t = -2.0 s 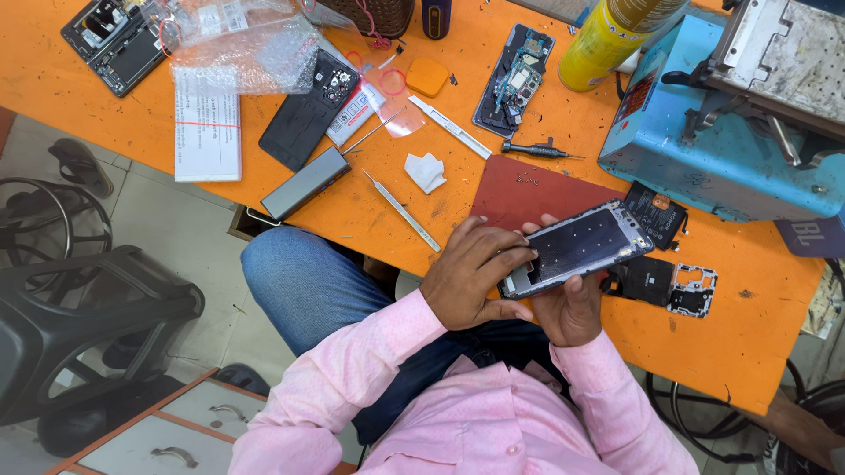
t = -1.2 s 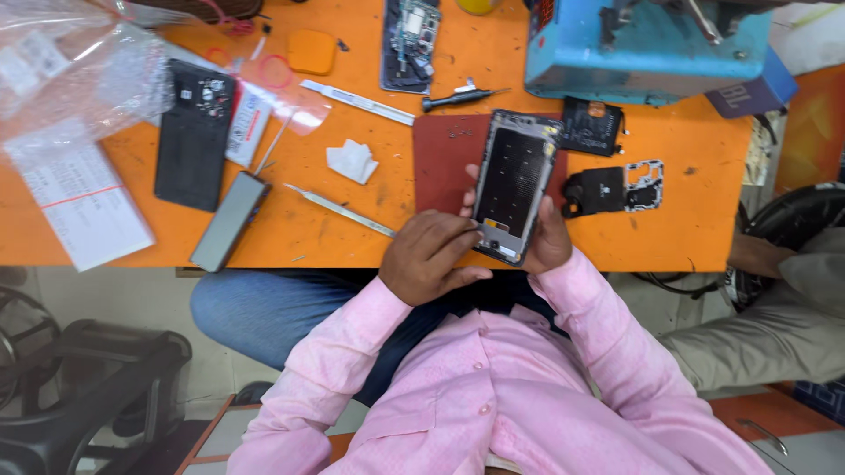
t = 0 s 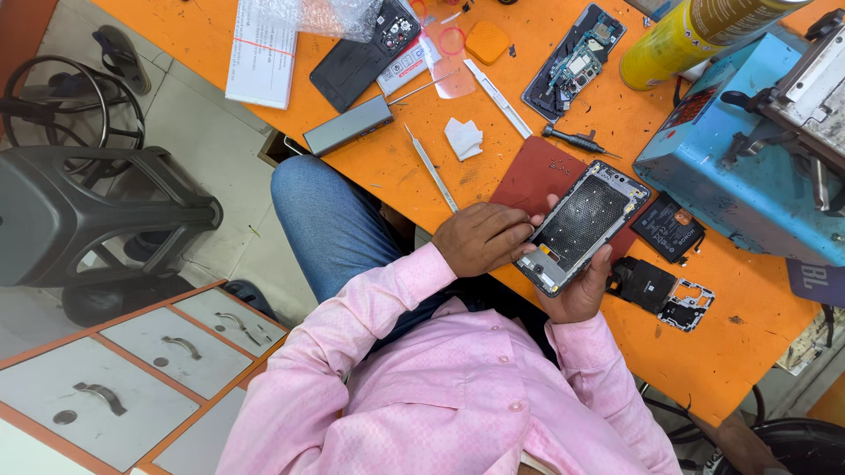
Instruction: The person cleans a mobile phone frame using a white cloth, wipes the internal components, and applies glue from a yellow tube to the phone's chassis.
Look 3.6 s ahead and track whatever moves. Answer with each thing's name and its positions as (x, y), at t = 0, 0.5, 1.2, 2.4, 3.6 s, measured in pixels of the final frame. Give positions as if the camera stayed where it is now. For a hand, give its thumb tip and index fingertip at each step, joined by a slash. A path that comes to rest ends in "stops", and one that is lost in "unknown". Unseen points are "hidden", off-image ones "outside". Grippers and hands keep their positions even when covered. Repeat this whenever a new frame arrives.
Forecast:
phone frame chassis: (582, 227) (582, 228) (585, 229) (572, 233) (638, 264)
left hand: (532, 250)/(530, 227) (533, 253)/(530, 229) (536, 251)/(536, 228) (540, 232)/(537, 202) (507, 260)/(506, 185)
right hand: (613, 250)/(575, 199) (613, 252)/(571, 201) (618, 248)/(562, 201) (619, 248)/(550, 211) (619, 301)/(653, 255)

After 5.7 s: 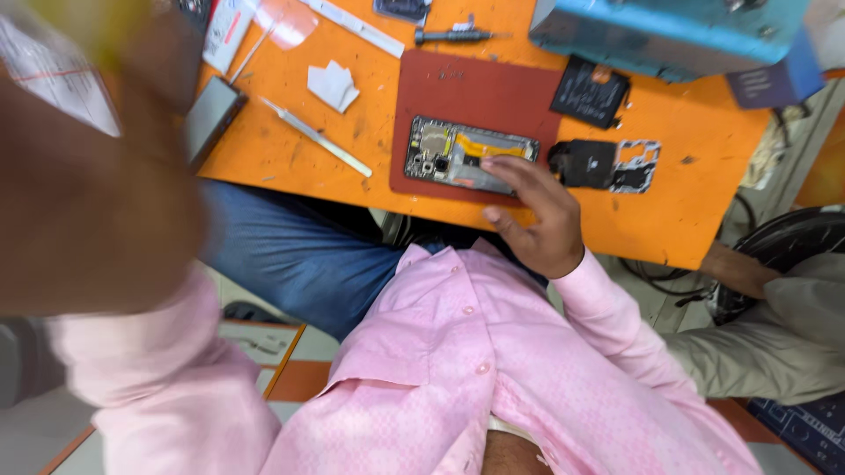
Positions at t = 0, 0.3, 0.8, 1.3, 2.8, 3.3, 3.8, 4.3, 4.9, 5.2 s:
yellow glue tube: hidden (453, 151) (442, 212) (445, 199) (438, 214) (445, 218) (432, 203) (451, 197) (435, 211) (433, 213)
phone display panel with pink back: hidden hidden hidden hidden hidden hidden hidden (742, 228) (686, 185) (684, 190)
black and silver motherboard cover: (605, 165) (605, 165) (605, 165) (605, 165) (605, 165) (605, 165) (605, 165) (605, 165) (603, 148) (606, 146)
left hand: (237, 133)/(164, 67) (436, 207)/(431, 185) (437, 181)/(419, 186) (426, 166)/(434, 200) (421, 197)/(455, 222) (444, 213)/(458, 223) (422, 197)/(441, 209) (442, 190)/(459, 201) (426, 207)/(448, 209) (425, 210)/(444, 215)
right hand: (481, 209)/(491, 163) (453, 179)/(433, 162) (452, 229)/(446, 213) (464, 229)/(458, 181) (495, 208)/(503, 192) (506, 187)/(521, 198) (597, 248)/(597, 256) (654, 310)/(734, 315) (659, 224)/(735, 167) (662, 233)/(735, 178)

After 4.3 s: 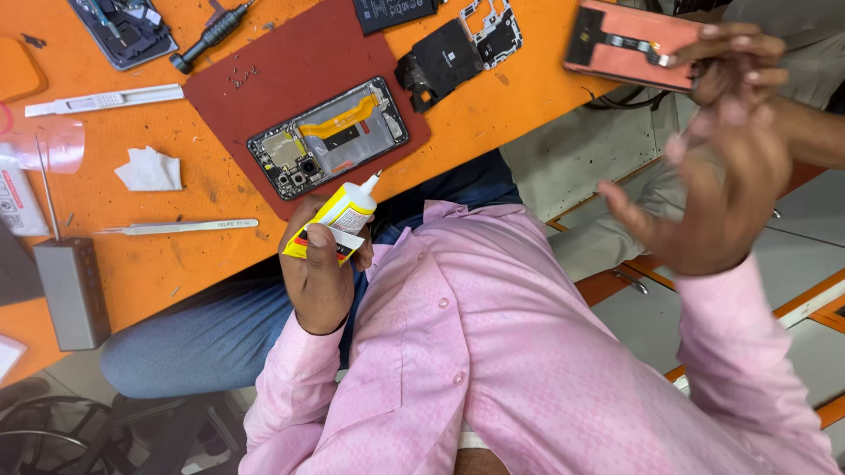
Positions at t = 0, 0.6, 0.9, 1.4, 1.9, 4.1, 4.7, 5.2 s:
yellow glue tube: (334, 222) (332, 243) (330, 247) (313, 243) (212, 311) (183, 351) (234, 291) (282, 280)
small white cloth: (148, 170) (148, 170) (148, 170) (148, 170) (148, 170) (148, 170) (225, 218) (306, 232)
phone display panel with pink back: (636, 46) (565, 32) (571, 35) (603, 61) (351, 150) (100, 216) (110, 208) (110, 208)
left hand: (309, 231)/(353, 213) (310, 254)/(350, 226) (311, 258)/(351, 235) (288, 252)/(333, 232) (175, 345)/(229, 288) (152, 387)/(209, 323) (213, 303)/(257, 274) (292, 291)/(284, 264)
right hand: (610, 181)/(678, 146) (573, 84)/outside (585, 88)/outside (600, 109)/(651, 11) (428, 125)/(347, 181) (162, 180)/(121, 175) (236, 225)/(235, 212) (282, 230)/(284, 210)

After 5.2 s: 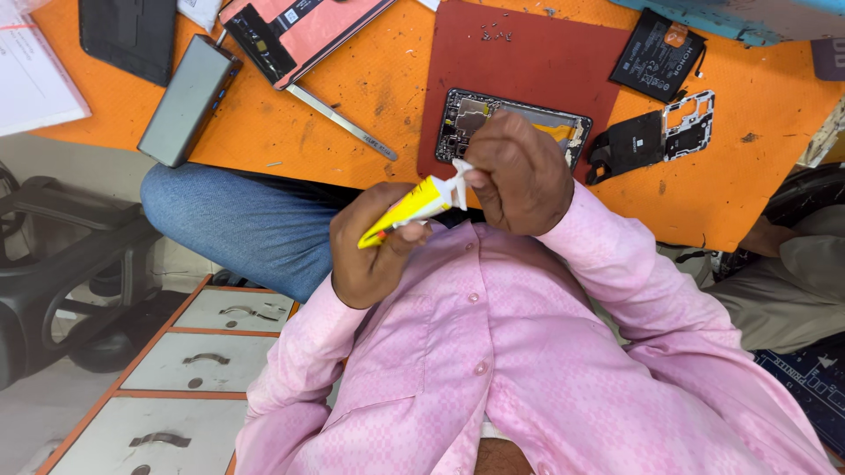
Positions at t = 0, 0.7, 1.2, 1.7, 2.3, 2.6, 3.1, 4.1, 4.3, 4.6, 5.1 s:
yellow glue tube: (412, 208) (431, 202) (461, 234) (469, 211) (445, 195) (449, 195) (437, 190) (464, 199) (469, 204) (470, 212) (394, 185)
small white cloth: (458, 182) (540, 170) (519, 231) (534, 169) (589, 26) (528, 123) (528, 126) (569, 26) stops
left hand: (423, 226)/(416, 194) (441, 214)/(452, 182) (457, 240)/(485, 227) (468, 213)/(494, 188) (458, 213)/(452, 163) (456, 210)/(464, 167) (440, 204)/(443, 158) (473, 213)/(483, 180) (477, 216)/(489, 185) (472, 227)/(480, 179) (419, 197)/(400, 152)
right hand: (458, 169)/(474, 155) (557, 151)/(550, 138) (507, 242)/(538, 211) (534, 147)/(525, 179) (566, 84)/(569, 39) (544, 135)/(548, 111) (540, 123)/(545, 104) (526, 159)/(528, 138) (529, 162)/(538, 153) (535, 168)/(555, 165) (612, 61)/(632, 77)

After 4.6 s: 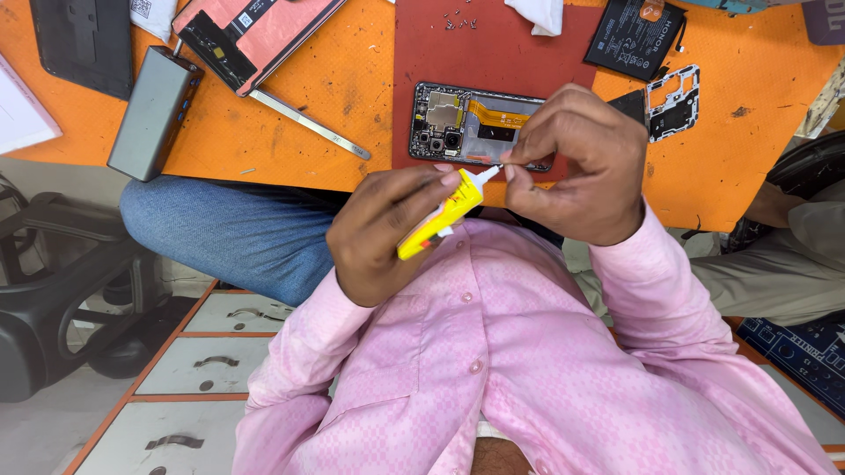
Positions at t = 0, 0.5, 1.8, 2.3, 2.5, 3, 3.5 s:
phone frame chassis: (483, 125) (483, 125) (483, 125) (474, 130) (470, 142) (471, 139) (499, 178)
yellow glue tube: (445, 212) (365, 189) (340, 185) (333, 187) (331, 189) (327, 185) (329, 178)
left hand: (450, 227)/(449, 178) (392, 200)/(369, 155) (364, 194)/(340, 149) (363, 196)/(334, 154) (357, 196)/(331, 153) (351, 193)/(328, 150) (343, 195)/(341, 147)
right hand: (510, 161)/(529, 157) (585, 40)/(609, 56) (565, 62)/(592, 3) (474, 177)/(476, 86) (472, 177)/(471, 89) (476, 175)/(469, 96) (564, 183)/(470, 142)

